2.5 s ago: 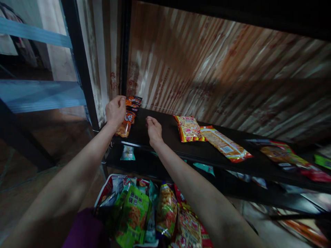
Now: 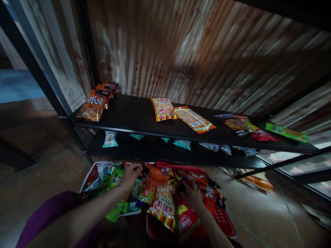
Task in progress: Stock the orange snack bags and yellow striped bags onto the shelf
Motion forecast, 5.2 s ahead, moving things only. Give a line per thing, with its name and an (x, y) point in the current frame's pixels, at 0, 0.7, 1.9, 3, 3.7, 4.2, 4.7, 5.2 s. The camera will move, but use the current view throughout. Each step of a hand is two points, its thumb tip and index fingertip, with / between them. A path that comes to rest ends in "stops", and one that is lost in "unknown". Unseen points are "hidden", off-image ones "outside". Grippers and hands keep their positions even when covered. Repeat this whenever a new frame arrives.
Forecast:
orange snack bag: (156, 176) (143, 176) (138, 169) (144, 186) (147, 185) (141, 181) (144, 174) (141, 170)
left hand: (141, 168)/(142, 167) (134, 155)/(136, 154) (132, 156)/(132, 155) (143, 165)/(142, 163) (142, 160)/(140, 163) (135, 156)/(133, 159) (139, 156)/(139, 158) (136, 156)/(135, 158)

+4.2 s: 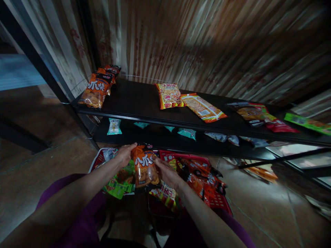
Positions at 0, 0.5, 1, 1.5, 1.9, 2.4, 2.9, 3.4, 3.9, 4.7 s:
orange snack bag: (145, 167) (148, 160) (145, 157) (144, 154) (145, 155) (149, 151) (147, 154) (153, 163) (153, 162) (152, 159)
left hand: (139, 143)/(138, 146) (143, 143)/(143, 146) (140, 144)/(140, 145) (138, 142)/(137, 144) (136, 143)/(137, 146) (145, 155)/(145, 155) (142, 168)/(145, 157) (142, 173)/(147, 162) (146, 168)/(144, 165) (145, 172)/(145, 161)
right hand: (156, 160)/(151, 158) (152, 165)/(151, 157) (153, 165)/(152, 155) (150, 167)/(151, 165) (151, 168)/(153, 166) (153, 164)/(156, 162) (154, 163)/(151, 160) (165, 151)/(164, 153) (166, 149)/(167, 152) (167, 148)/(166, 149)

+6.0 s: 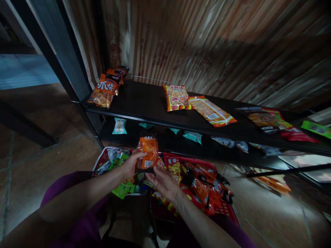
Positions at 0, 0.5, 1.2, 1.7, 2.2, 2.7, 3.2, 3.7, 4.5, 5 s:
left hand: (148, 154)/(151, 151) (139, 138)/(139, 141) (137, 140)/(136, 138) (138, 138)/(136, 140) (138, 142)/(137, 140) (138, 137)/(135, 135) (142, 141)/(139, 140) (141, 140)/(138, 142) (139, 140)/(135, 141) (138, 140)/(132, 143)
right hand: (154, 167)/(152, 165) (155, 167)/(159, 163) (157, 168)/(160, 170) (157, 167)/(161, 171) (156, 167)/(159, 171) (158, 165)/(157, 163) (165, 164)/(162, 166) (168, 161)/(166, 166) (167, 162)/(167, 166) (156, 171)/(159, 170)

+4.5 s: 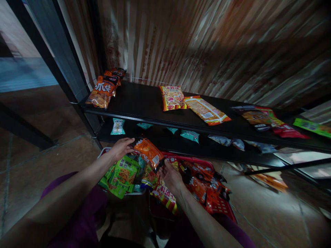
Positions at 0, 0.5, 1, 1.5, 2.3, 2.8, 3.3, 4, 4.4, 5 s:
right hand: (164, 160)/(164, 164) (153, 168)/(156, 168) (154, 168)/(156, 165) (156, 166)/(157, 167) (164, 160)/(169, 158) (161, 166)/(159, 157) (158, 166)/(158, 156) (155, 166)/(157, 169) (151, 170)/(154, 171) (153, 168)/(155, 171)

